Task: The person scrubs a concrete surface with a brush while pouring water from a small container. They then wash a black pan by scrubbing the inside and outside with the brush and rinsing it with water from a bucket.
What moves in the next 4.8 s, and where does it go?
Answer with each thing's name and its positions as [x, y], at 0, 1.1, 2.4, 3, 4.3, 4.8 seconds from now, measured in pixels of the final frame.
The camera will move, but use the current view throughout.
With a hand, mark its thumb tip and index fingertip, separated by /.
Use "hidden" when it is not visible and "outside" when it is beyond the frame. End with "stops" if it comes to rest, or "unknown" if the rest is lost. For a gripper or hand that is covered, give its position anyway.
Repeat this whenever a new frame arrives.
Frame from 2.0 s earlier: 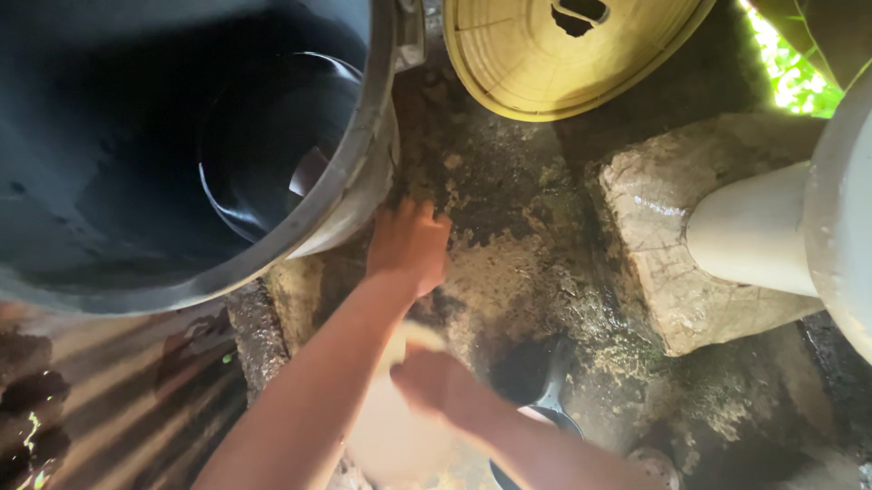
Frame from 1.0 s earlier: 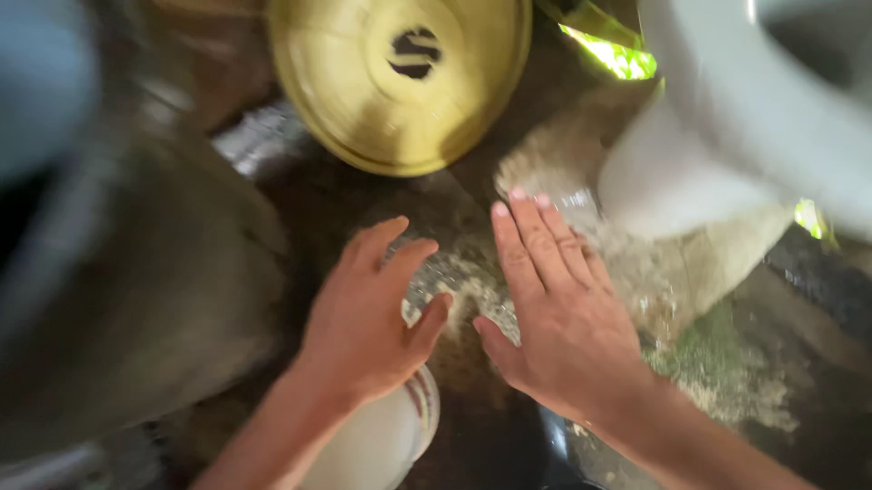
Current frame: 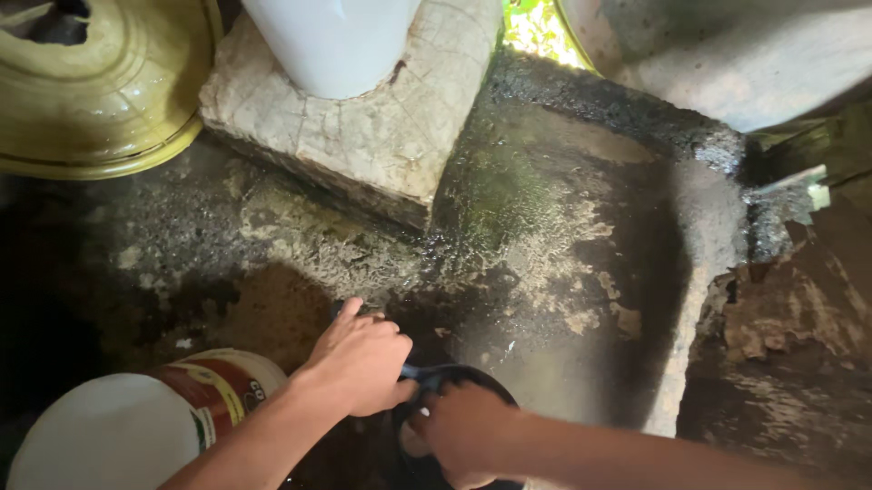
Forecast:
black plastic water dipper with handle: [456, 415] [456, 387] [424, 342] [424, 357] [435, 349] [438, 337]
orange scrub brush: [420, 436] [534, 318] [522, 307] [535, 302] [522, 257] [553, 226]
left hand: [407, 393]/[387, 362] [390, 354]/[354, 355] [372, 302]/[339, 303] [379, 382]/[355, 307] [386, 410]/[388, 277] [383, 416]/[387, 275]
right hand: [455, 463]/[426, 436] [538, 324]/[522, 285] [519, 321]/[510, 314] [531, 349]/[505, 304] [515, 283]/[525, 241] [549, 257]/[537, 221]

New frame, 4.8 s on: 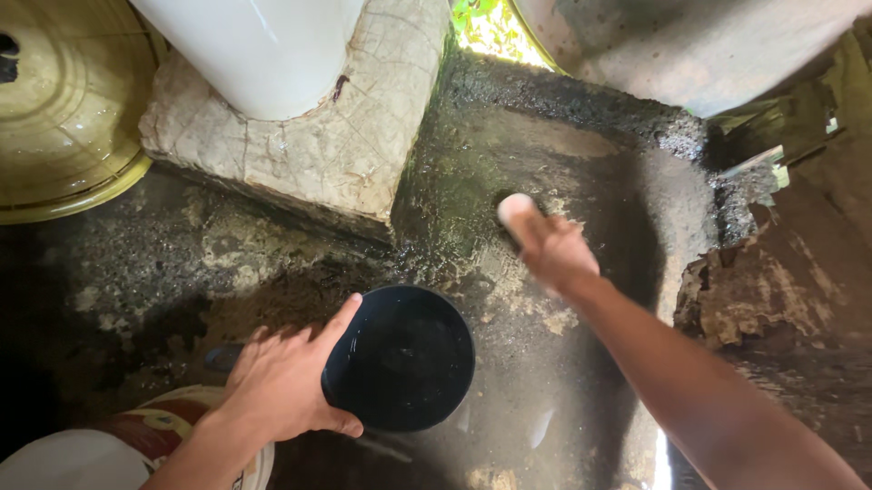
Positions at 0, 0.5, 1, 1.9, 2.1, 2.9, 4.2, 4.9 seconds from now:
black plastic water dipper with handle: [398, 358] [395, 357] [396, 358] [401, 358] [400, 357] [324, 336] [333, 330] [332, 329]
orange scrub brush: [526, 226] [502, 258] [495, 297] [503, 290] [499, 302] [523, 245] [469, 302] [460, 334]
left hand: [357, 442]/[352, 294] [357, 438]/[351, 293] [360, 443]/[349, 295] [365, 444]/[348, 296] [369, 443]/[347, 296] [295, 422]/[260, 279] [332, 416]/[276, 272] [330, 417]/[275, 271]
right hand: [523, 258]/[508, 223] [509, 287]/[502, 260] [510, 323]/[507, 314] [513, 295]/[513, 278] [507, 318]/[489, 291] [504, 266]/[520, 237] [461, 318]/[463, 300] [462, 326]/[453, 318]

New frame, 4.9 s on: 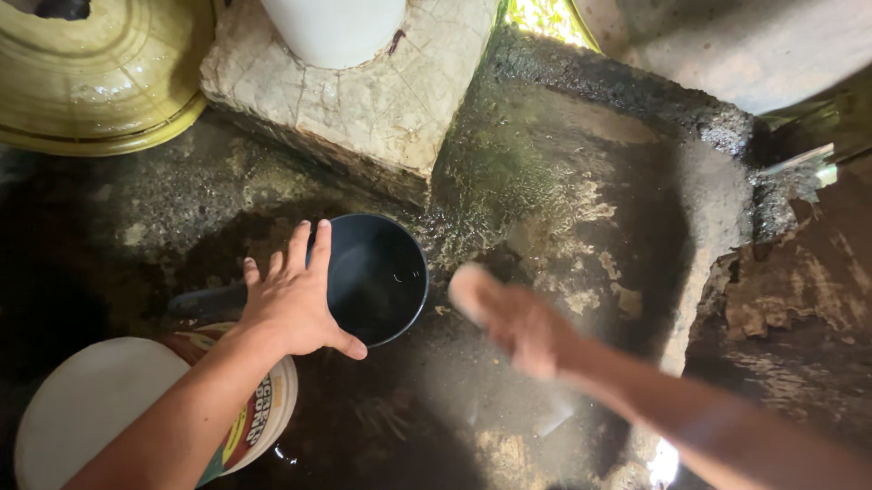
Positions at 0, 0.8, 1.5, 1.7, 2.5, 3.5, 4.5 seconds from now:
black plastic water dipper with handle: [367, 279] [366, 280] [367, 280] [376, 287] [384, 286] [374, 283] [375, 285]
orange scrub brush: [485, 299] [475, 312] [448, 323] [431, 318] [396, 329] [489, 298] [475, 385]
left hand: [359, 360]/[318, 219] [359, 359]/[319, 218] [362, 358]/[320, 222] [371, 366]/[331, 227] [377, 374]/[335, 234] [367, 362]/[344, 234] [366, 362]/[339, 232]
right hand: [489, 291]/[479, 285] [493, 331]/[466, 296] [474, 335]/[444, 302] [437, 308]/[430, 310] [411, 313]/[411, 318] [510, 329]/[490, 292] [478, 369]/[470, 385]

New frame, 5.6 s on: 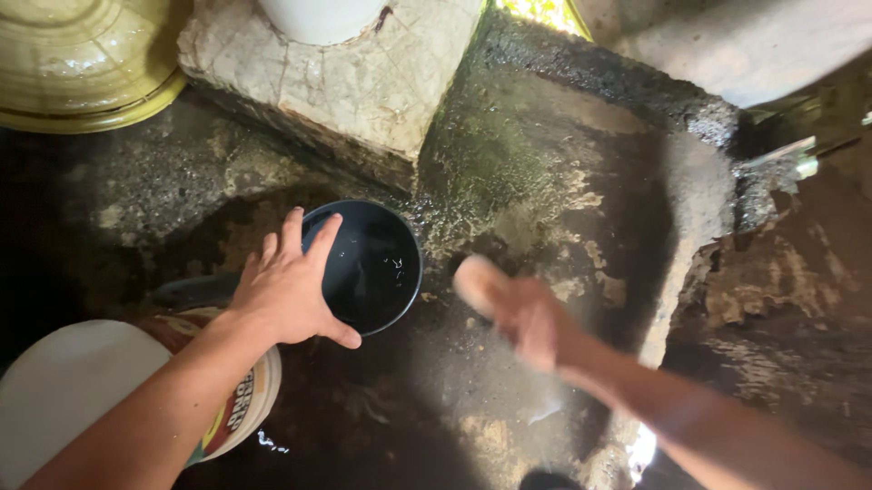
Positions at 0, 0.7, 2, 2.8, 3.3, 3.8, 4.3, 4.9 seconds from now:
black plastic water dipper with handle: [360, 267] [362, 269] [359, 265] [330, 229] outside hidden hidden hidden
orange scrub brush: [489, 290] [465, 361] [464, 339] [480, 267] [504, 9] hidden hidden hidden
left hand: [351, 346]/[331, 213] [351, 346]/[333, 212] [318, 272]/[282, 245] [247, 246]/[237, 254] outside unknown
right hand: [493, 298]/[486, 299] [471, 366]/[446, 343] [484, 369]/[459, 317] [502, 313]/[486, 250] [498, 317]/outside unknown

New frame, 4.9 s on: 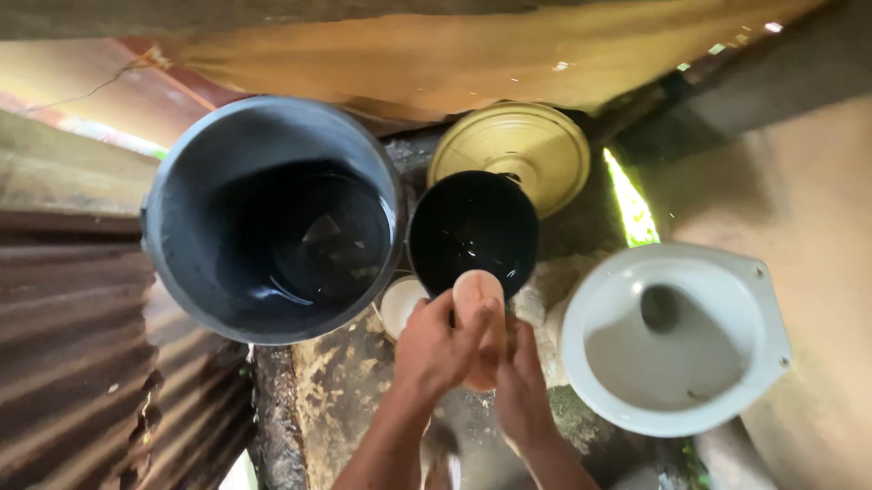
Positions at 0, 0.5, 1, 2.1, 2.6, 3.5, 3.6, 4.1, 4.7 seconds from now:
black plastic water dipper with handle: [473, 234] [444, 243] [392, 263] [294, 183] [340, 241] [456, 335] [471, 358] [375, 403] [253, 415]
orange scrub brush: [480, 324] [456, 345] [351, 465] [214, 440] [251, 450] outside outside outside outside
left hand: [479, 307]/[463, 298] [459, 323]/[456, 321] [341, 441]/[353, 421] [189, 431]/[222, 435] [232, 444]/[241, 440] outside outside outside outside
right hand: [500, 347]/[500, 323] [469, 287]/[445, 321] [437, 321]/[437, 317] [338, 224]/[338, 204] [352, 241]/[363, 237] [497, 316]/[498, 288] [505, 348]/[507, 321] [418, 419]/[434, 422] [334, 429]/[338, 403]

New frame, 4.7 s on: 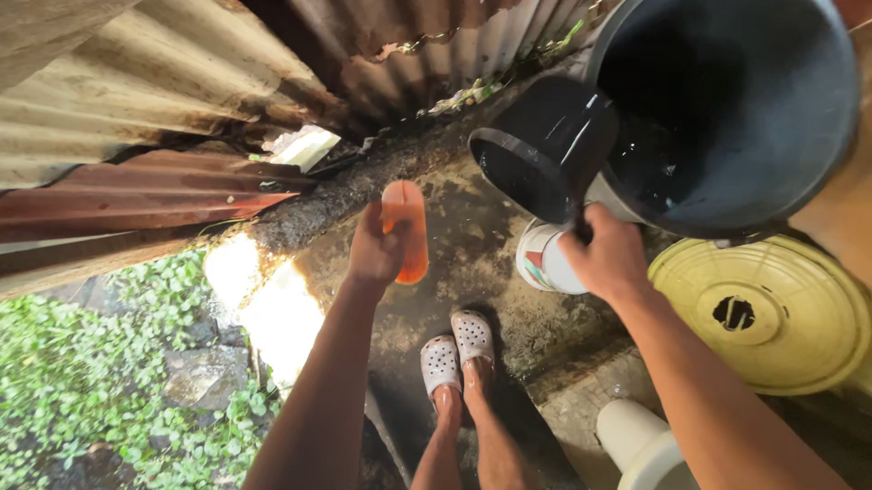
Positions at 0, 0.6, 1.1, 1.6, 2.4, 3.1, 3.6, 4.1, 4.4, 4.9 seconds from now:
black plastic water dipper with handle: [545, 150] [514, 261] [567, 163] [678, 127] [650, 131] [560, 333] [693, 314] [582, 273] [586, 263] [596, 278]
orange scrub brush: [405, 231] [398, 261] [447, 232] [505, 147] [495, 150] [465, 263] [446, 292] [466, 284] [480, 250] [471, 294]
left hand: [408, 220]/[398, 202] [404, 253]/[391, 234] [447, 225]/[447, 212] [510, 138]/[499, 130] [501, 140]/[490, 127] [468, 263]/[458, 235] [445, 293]/[436, 264] [467, 283]/[450, 254] [479, 253]/[467, 228] [468, 294]/[454, 265]
right hand: [561, 236]/[576, 230] [519, 331]/[533, 313] [574, 198]/[583, 192] [645, 173]/[673, 164] [686, 197]/[693, 197] [636, 364]/[639, 333] [695, 400]/[697, 407] [564, 330]/[586, 321] [624, 324]/[614, 331] [539, 337]/[557, 329]

